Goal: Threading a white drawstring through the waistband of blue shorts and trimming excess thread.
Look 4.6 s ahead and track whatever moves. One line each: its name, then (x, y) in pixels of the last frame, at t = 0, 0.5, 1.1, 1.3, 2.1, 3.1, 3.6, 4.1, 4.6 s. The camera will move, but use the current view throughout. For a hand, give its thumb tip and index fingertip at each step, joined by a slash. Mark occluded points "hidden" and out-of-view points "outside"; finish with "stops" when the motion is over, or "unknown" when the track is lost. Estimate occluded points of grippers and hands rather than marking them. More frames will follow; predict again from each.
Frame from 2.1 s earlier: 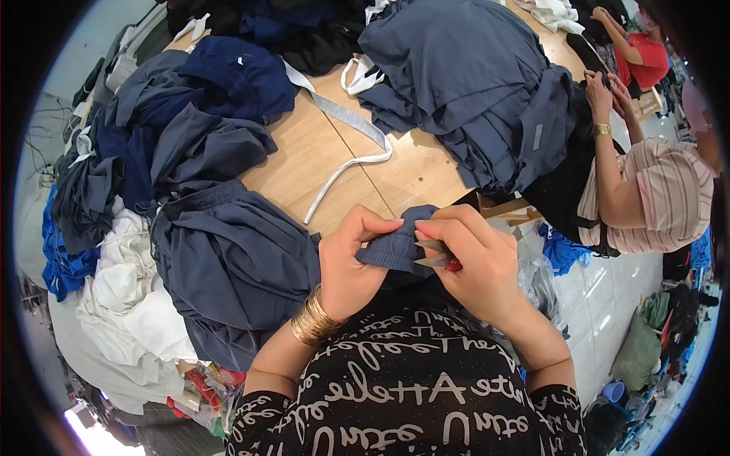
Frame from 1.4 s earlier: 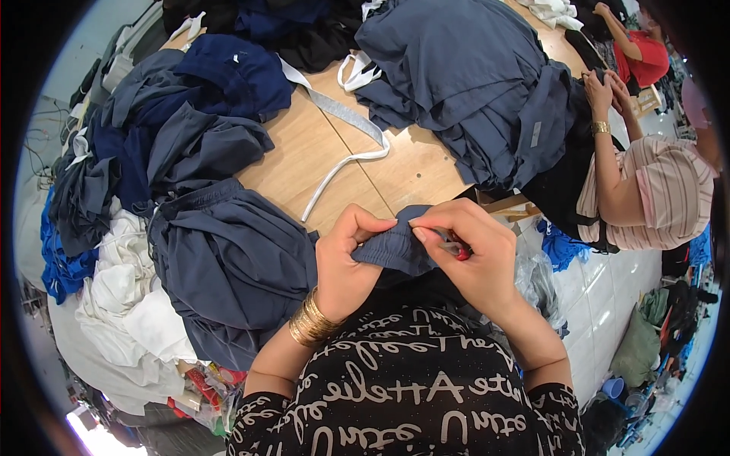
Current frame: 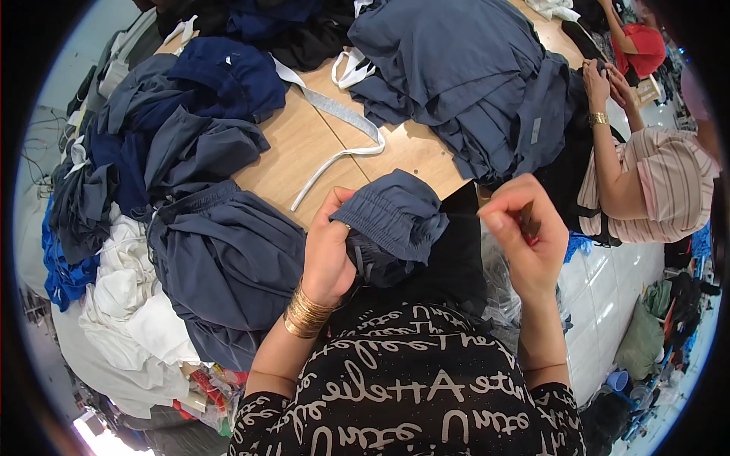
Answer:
blue-gray shorts: (394, 226) (392, 223) (392, 223) (392, 223) (399, 218) (405, 218) (404, 218) (421, 231) (409, 231)
red-handled thread snips: (528, 223) (453, 233) (433, 224) (434, 224) (433, 222) (545, 204) (462, 234) (533, 171) (531, 154)
left hand: (361, 212)/(361, 199) (365, 203)/(369, 195) (373, 203)/(378, 198) (374, 203)/(378, 197) (379, 211)/(385, 198) (376, 212)/(384, 198) (386, 215)/(385, 196) (364, 186)/(376, 203) (344, 196)/(365, 208)
right hand: (482, 216)/(489, 212) (436, 243)/(447, 215) (429, 233)/(441, 220) (430, 232)/(440, 219) (426, 227)/(441, 217) (509, 190)/(514, 192) (440, 221)/(436, 197) (499, 178)/(493, 177) (487, 170)/(485, 169)

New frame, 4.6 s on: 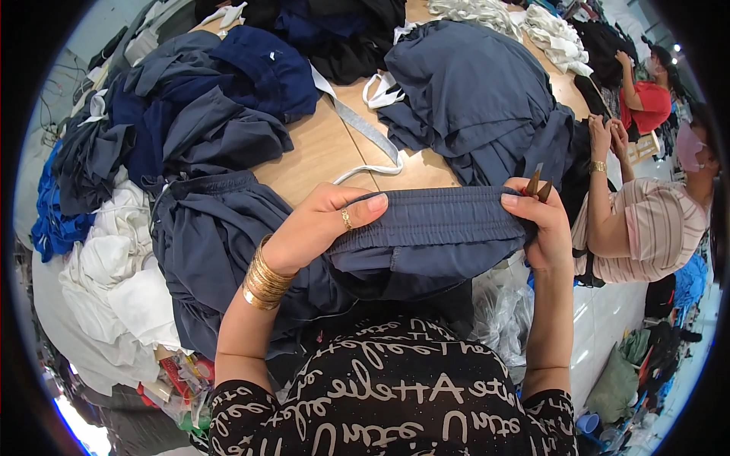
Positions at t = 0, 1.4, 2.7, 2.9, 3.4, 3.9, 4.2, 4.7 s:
blue-gray shorts: (431, 239) (386, 251) (354, 263) (357, 269) (377, 264) (366, 274) (331, 276) (335, 270)
red-handled thread snips: (537, 188) (450, 258) (411, 162) stops
left hand: (384, 198)/(393, 215) (388, 200)/(409, 218) (340, 212)/(360, 229) (347, 222)/(361, 240) (408, 283)/(401, 222) (360, 241)/(364, 259) (287, 228)/(299, 261) (296, 229)/(316, 251)
right hand: (501, 197)/(498, 196) (412, 252)/(404, 242) (377, 240)/(368, 221) (384, 244)/(383, 234) (388, 254)/(385, 245) (383, 182)/(380, 178) (383, 106)/(384, 99) (371, 89)/(374, 90)

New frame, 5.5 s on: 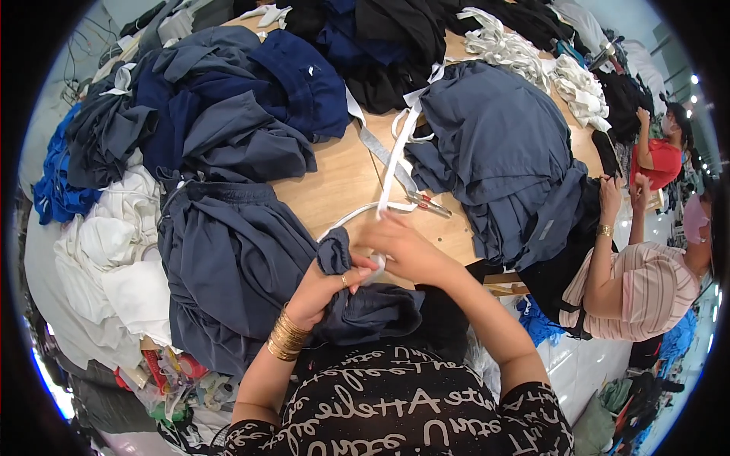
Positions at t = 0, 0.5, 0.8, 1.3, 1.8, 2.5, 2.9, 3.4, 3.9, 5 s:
blue-gray shorts: (365, 308) (361, 310) (353, 313) (347, 311) (356, 312) (343, 309) (374, 294) (378, 298) stops
long white fabric strip: (391, 171) (417, 181) (434, 171) (442, 170) (440, 179) (412, 200) (412, 165) (418, 173) (421, 176) (418, 180)
left hand: (362, 269)/(365, 266) (355, 273)/(353, 265) (333, 275)/(334, 279) (320, 267)/(325, 257) (352, 259)/(352, 262) (310, 255)/(315, 251) (377, 236)/(374, 218) (376, 239)/(374, 243) (375, 240)/(370, 244) (371, 248)/(369, 247)
right hand: (379, 259)/(362, 245) (368, 264)/(354, 242) (410, 226)/(407, 222) (444, 188)/(444, 190) (415, 223)/(416, 221) (447, 173)/(452, 182) (377, 224)/(381, 221) (380, 227)/(393, 226) (381, 233)/(386, 224) (386, 238)/(389, 235)

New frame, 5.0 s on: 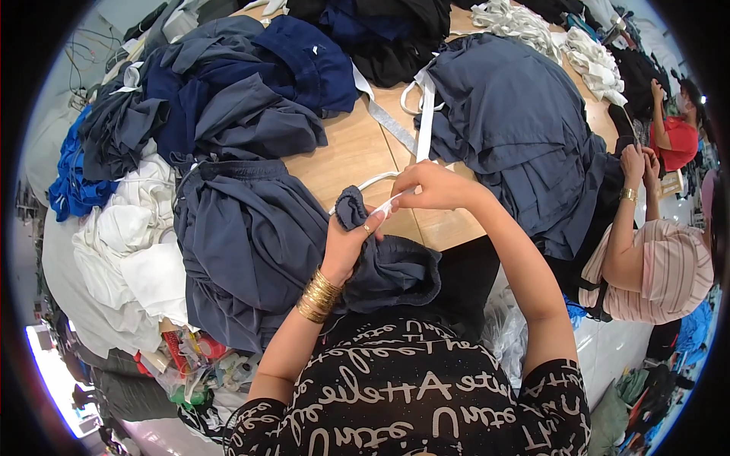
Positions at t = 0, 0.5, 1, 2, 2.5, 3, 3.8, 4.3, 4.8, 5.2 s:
blue-gray shorts: (388, 271) (388, 271) (391, 271) (387, 274) (381, 282) (368, 269) (364, 260) (359, 274) (379, 276) (373, 277)
red-handled thread snips: (443, 175) (443, 175) (443, 175) (406, 235) (381, 245) (393, 249) (409, 255) (404, 251) (398, 246) (392, 242)
long white fabric strip: (424, 142) (422, 139) (423, 142) (398, 159) (393, 161) (402, 163) (407, 163) (401, 168) (397, 155) (396, 159)
left hand: (382, 216)/(381, 216) (388, 215)/(385, 216) (382, 216)/(380, 216) (368, 232)/(371, 232) (368, 236)/(368, 238) (347, 224)/(345, 228) (348, 222)/(343, 219) (353, 229)/(350, 230) (378, 237)/(378, 236) (379, 236)/(378, 238)
right hand: (397, 205)/(402, 203) (398, 208)/(403, 205) (423, 167)/(422, 163) (406, 218)/(397, 240) (383, 228)/(384, 253) (344, 224)/(357, 241) (353, 223)/(359, 239) (355, 228)/(350, 241) (387, 222)/(392, 251) (389, 220)/(398, 255)

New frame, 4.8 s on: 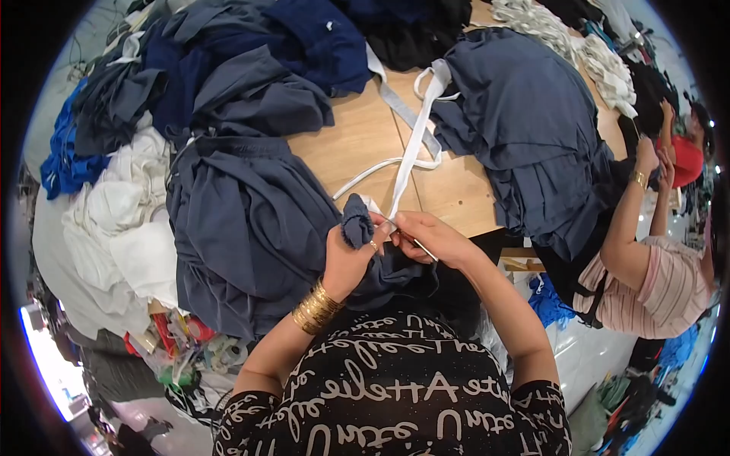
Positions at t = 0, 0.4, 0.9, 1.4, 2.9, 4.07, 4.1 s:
blue-gray shorts: (386, 268) (375, 268) (374, 273) (377, 273) (386, 270) (406, 298) (421, 293)
red-handled thread snips: (415, 242) (414, 237) (409, 239) (409, 237) (466, 139) stops
long white fabric strip: (414, 142) (413, 147) (413, 148) (409, 147) (421, 124) (415, 139) (424, 134)
left hand: (388, 227)/(387, 226) (389, 226)/(387, 228) (390, 229)/(386, 230) (387, 229)/(383, 230) (385, 203)/(384, 195) (425, 240)/(436, 212) (418, 243)/(433, 217)
right hand: (399, 212)/(401, 243) (400, 210)/(406, 247) (396, 218)/(407, 248) (397, 218)/(410, 251) (389, 212)/(381, 195) (436, 251)/(428, 243) (421, 251)/(415, 242)

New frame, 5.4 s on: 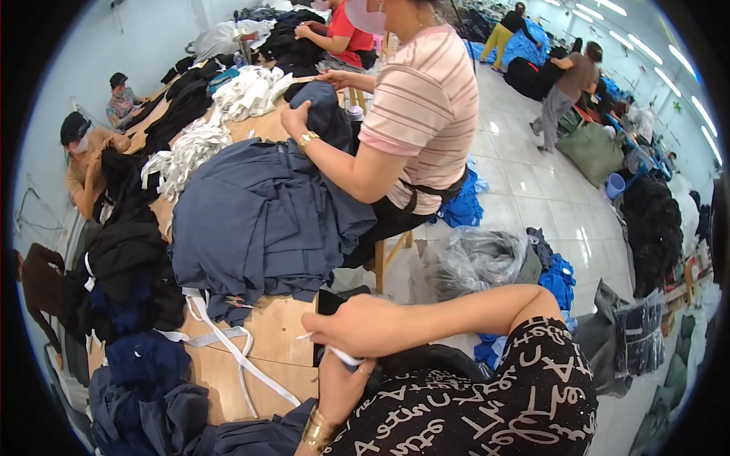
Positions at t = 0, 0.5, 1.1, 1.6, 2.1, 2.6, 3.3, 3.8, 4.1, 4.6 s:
blue-gray shorts: (382, 370) (346, 354) (348, 346) stops
short white fabric piece: (342, 355) (342, 350) (356, 360) (355, 369) (353, 366) (362, 369) (362, 364) (365, 366) (368, 361) (366, 345)
left hand: (369, 356)/(358, 340) (382, 372)/(368, 358) (353, 365)/(346, 366) (367, 375)/(368, 377) (357, 369)/(367, 376) (363, 370)/(361, 369) (361, 362)/(364, 366) (357, 362)/(364, 360) (363, 360)/(366, 361) (371, 359)/(368, 360)
right hand: (322, 343)/(322, 328) (368, 359)/(364, 352) (371, 369)/(367, 360) (356, 369)/(355, 362) (372, 367)/(367, 364) (371, 362)/(369, 357) (369, 345)/(372, 348) (362, 365)/(356, 357) (366, 355)/(370, 348) (360, 326)/(362, 331)

